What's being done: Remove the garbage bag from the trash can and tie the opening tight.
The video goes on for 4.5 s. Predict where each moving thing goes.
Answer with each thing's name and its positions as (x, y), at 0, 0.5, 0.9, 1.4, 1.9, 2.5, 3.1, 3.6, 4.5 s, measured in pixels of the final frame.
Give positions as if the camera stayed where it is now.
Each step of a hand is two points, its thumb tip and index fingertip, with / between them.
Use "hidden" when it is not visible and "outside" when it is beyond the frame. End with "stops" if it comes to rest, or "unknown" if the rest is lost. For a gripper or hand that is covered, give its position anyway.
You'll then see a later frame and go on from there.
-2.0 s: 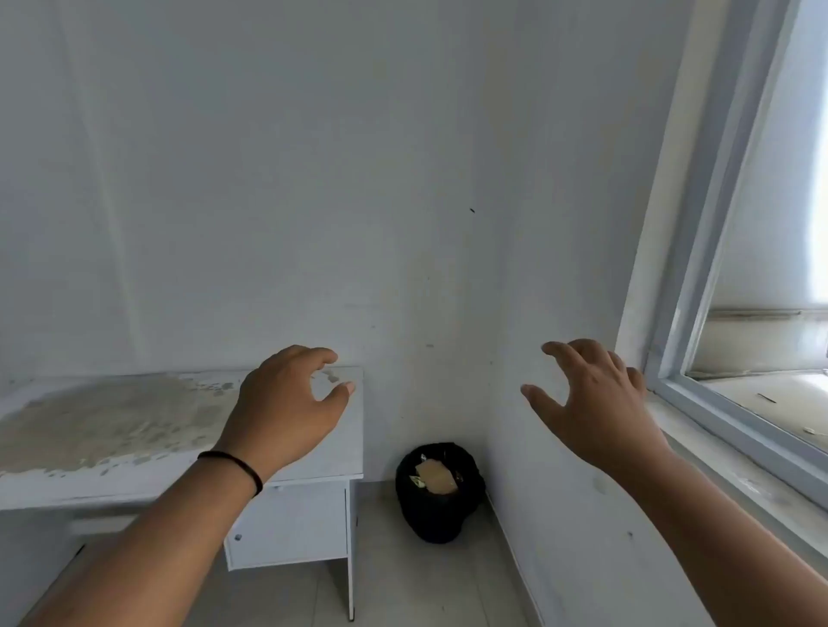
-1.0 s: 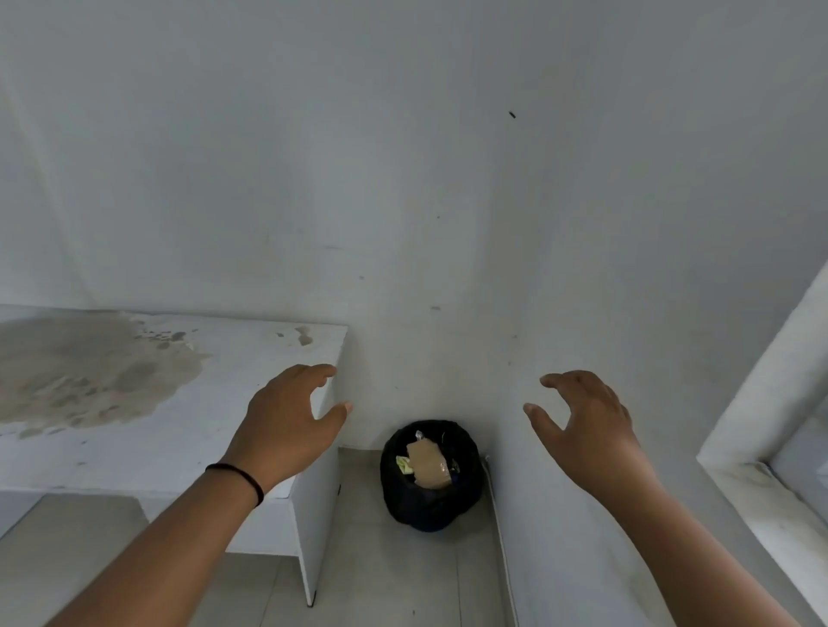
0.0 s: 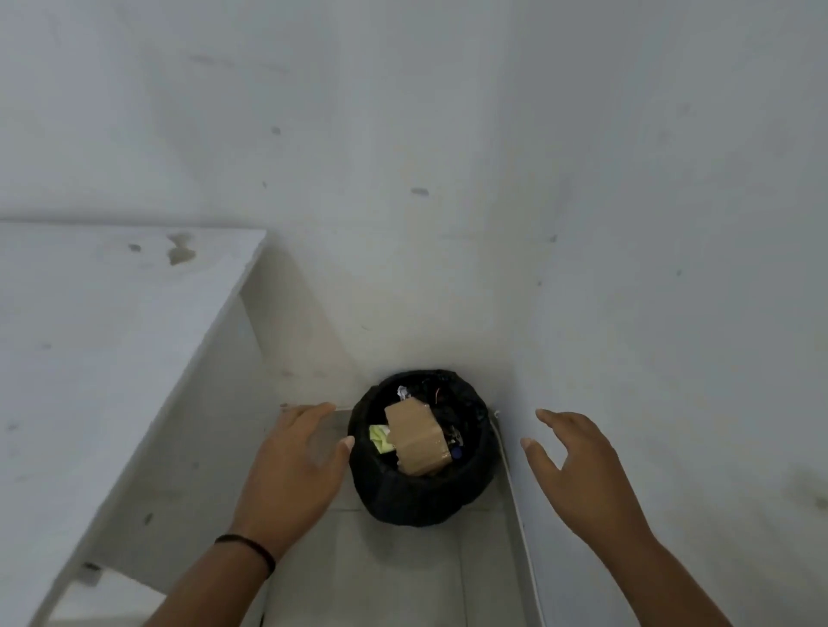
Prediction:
black garbage bag with red drawstring: (423, 446) (423, 446) (423, 446) (423, 446) (422, 454) (430, 509) (425, 528) (425, 516) (424, 510)
blue plastic mesh trash can: (423, 459) (423, 459) (423, 459) (423, 459) (422, 468) (431, 525) (425, 545) (425, 522) (425, 522)
left hand: (351, 436)/(337, 400) (358, 483)/(345, 457) (373, 414)/(364, 402) (373, 414)/(371, 405) (372, 440)/(373, 443) (371, 492)/(370, 496) (369, 504)/(357, 513) (380, 447)/(374, 438) (377, 459)/(384, 451)
right hand: (525, 440)/(532, 408) (492, 484)/(504, 457) (486, 421)/(490, 411) (474, 424)/(496, 409) (474, 455)/(473, 453) (488, 513)/(490, 513) (479, 527)/(496, 529) (450, 437)/(450, 424) (430, 429)/(433, 422)

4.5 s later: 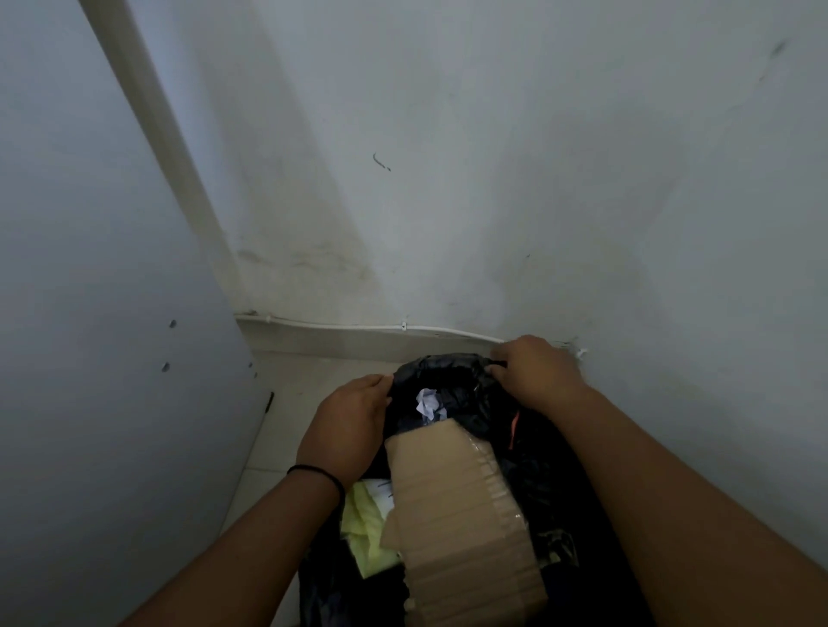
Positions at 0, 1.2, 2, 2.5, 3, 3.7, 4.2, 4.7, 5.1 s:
black garbage bag with red drawstring: (463, 504) (474, 504) (471, 503) (475, 508) (476, 517) (476, 516) (475, 511) (483, 476) (470, 463)
left hand: (382, 405)/(397, 393) (407, 404)/(418, 406) (386, 413)/(385, 385) (361, 425)/(386, 390) (357, 422)/(380, 386) (353, 426)/(376, 390) (352, 425)/(375, 389) (375, 406)/(383, 398) (374, 385)/(381, 399)
right hand: (488, 360)/(491, 350) (522, 376)/(509, 371) (526, 386)/(516, 388) (497, 360)/(503, 356) (493, 360)/(512, 372) (514, 399)/(527, 410) (540, 373)/(537, 386) (518, 310)/(500, 309) (481, 329)/(481, 322)

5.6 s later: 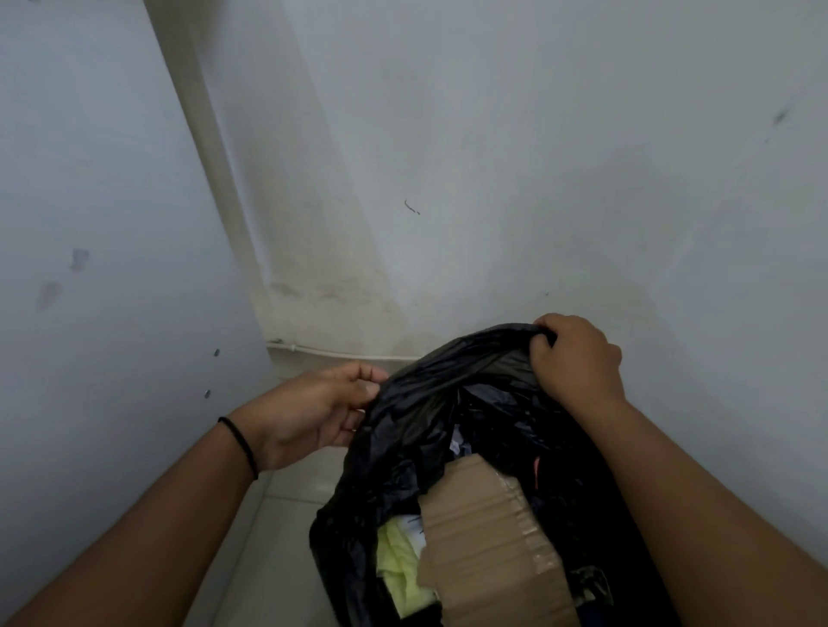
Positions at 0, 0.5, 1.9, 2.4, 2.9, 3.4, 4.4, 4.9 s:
black garbage bag with red drawstring: (485, 485) (491, 500) (525, 605) outside (529, 596) (540, 588) (539, 549) (511, 505)
left hand: (387, 397)/(393, 394) (391, 439)/(382, 439) (303, 432)/(287, 397) (346, 458)/(292, 403) (482, 613)/(453, 490) outside outside/(542, 619) (526, 394)/(539, 372)
right hand: (544, 331)/(531, 321) (461, 336)/(442, 329) (387, 590)/(392, 591) outside/(444, 586) outside outside (736, 539)/(699, 578) (683, 463)/(710, 432)

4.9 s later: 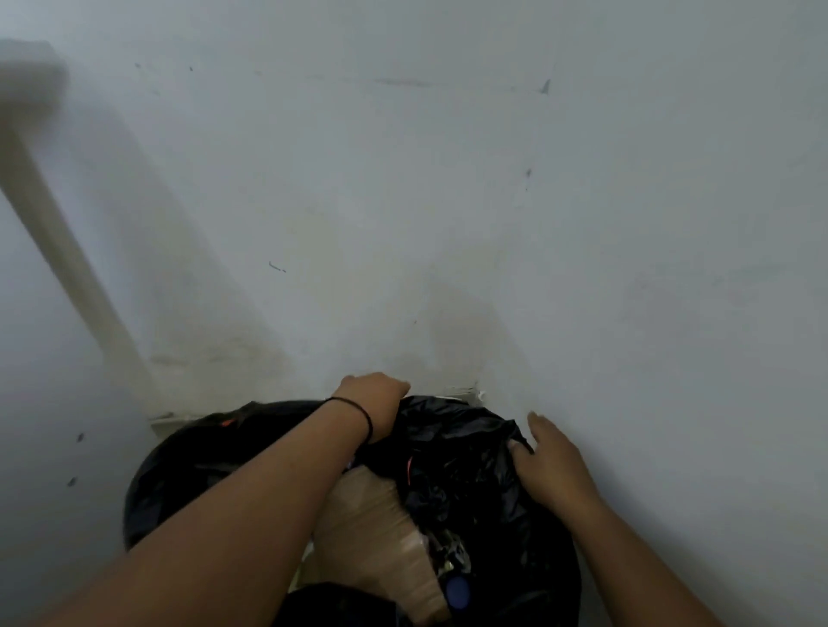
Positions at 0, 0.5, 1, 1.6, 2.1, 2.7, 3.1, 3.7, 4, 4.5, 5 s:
black garbage bag with red drawstring: (388, 511) (418, 517) (422, 517) (392, 557) (376, 604) (359, 558) (313, 549) (353, 530) (377, 517) (382, 485) (349, 537)
left hand: (388, 410)/(401, 390) (439, 395)/(426, 397) (402, 346)/(426, 329) (360, 300)/(377, 293) (300, 309)/(318, 294) (177, 526)/(187, 520) (68, 450)/(84, 442) outside (38, 296)/(64, 307) (43, 301)/(31, 292) (31, 306)/(41, 284)
right hand: (510, 437)/(531, 408) (516, 425)/(505, 416) (517, 379)/(514, 385) (552, 416)/(574, 424) (551, 562)/(541, 540) (570, 384)/(574, 393) (495, 355)/(487, 360) (628, 232)/(623, 243) outside/(273, 612) outside/(307, 499) (524, 427)/(577, 406)

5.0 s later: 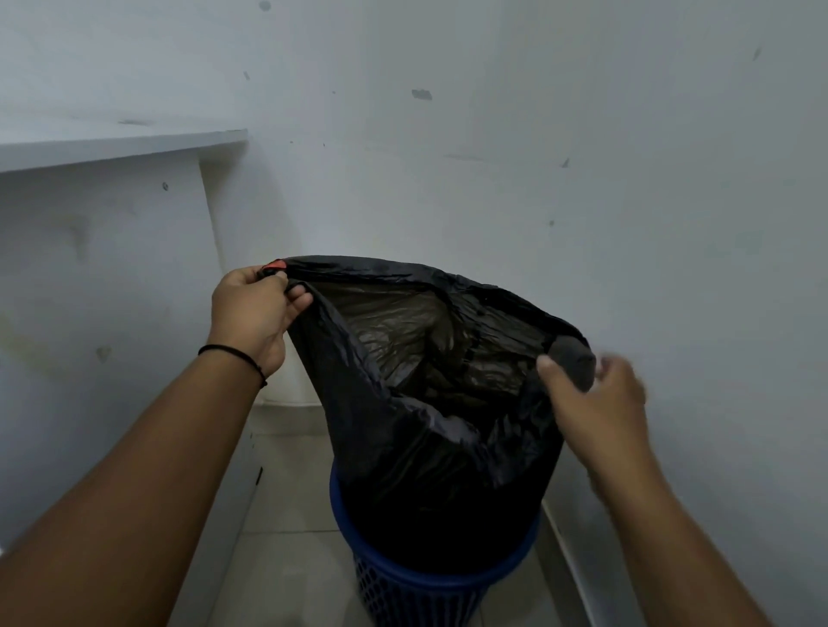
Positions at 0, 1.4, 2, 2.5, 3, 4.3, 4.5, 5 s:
black garbage bag with red drawstring: (440, 414) (451, 398) (449, 399) (464, 399) (457, 401) (470, 407) (472, 407) (466, 404)
left hand: (279, 275)/(284, 265) (423, 292)/(433, 291) (408, 289)/(416, 289) (437, 290)/(452, 255) (450, 296)/(451, 295) (501, 277)/(506, 285) (497, 268)/(497, 285) (496, 264)/(510, 264)
right hand: (543, 352)/(575, 353) (426, 301)/(419, 291) (423, 339)/(431, 344) (475, 295)/(473, 297) (499, 302)/(493, 304) (544, 118)/(547, 129) (587, 54)/(586, 83) (482, 230)/(463, 257)

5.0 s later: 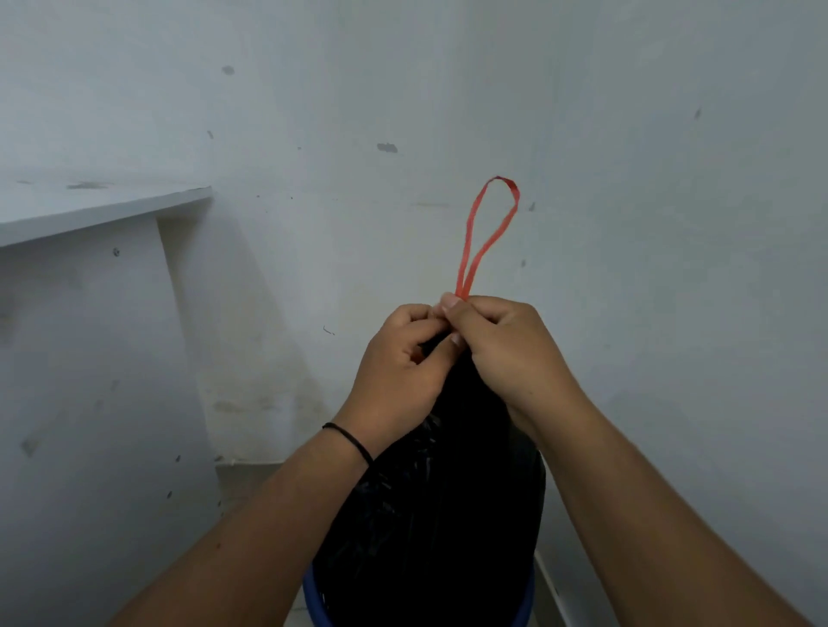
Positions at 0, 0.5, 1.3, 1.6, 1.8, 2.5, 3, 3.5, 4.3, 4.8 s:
black garbage bag with red drawstring: (437, 485) (437, 487) (406, 486) (409, 482) (418, 475) (428, 470) (422, 481) (428, 476) (428, 481) (428, 483)
left hand: (462, 327)/(477, 326) (422, 348)/(426, 327) (346, 275)/(346, 290) (354, 147)/(358, 157) (333, 231)/(317, 246) (401, 292)/(414, 306) (370, 264)/(384, 283) (373, 301)/(396, 295) (405, 284)/(421, 282) (412, 299)/(424, 300)
right hand: (445, 294)/(427, 322) (507, 259)/(482, 280) (355, 296)/(354, 302) (341, 320)/(349, 351) (366, 299)/(370, 320) (388, 226)/(406, 262) (369, 336)/(392, 362) (465, 308)/(454, 313) (420, 295)/(412, 304) (417, 289)/(414, 293)

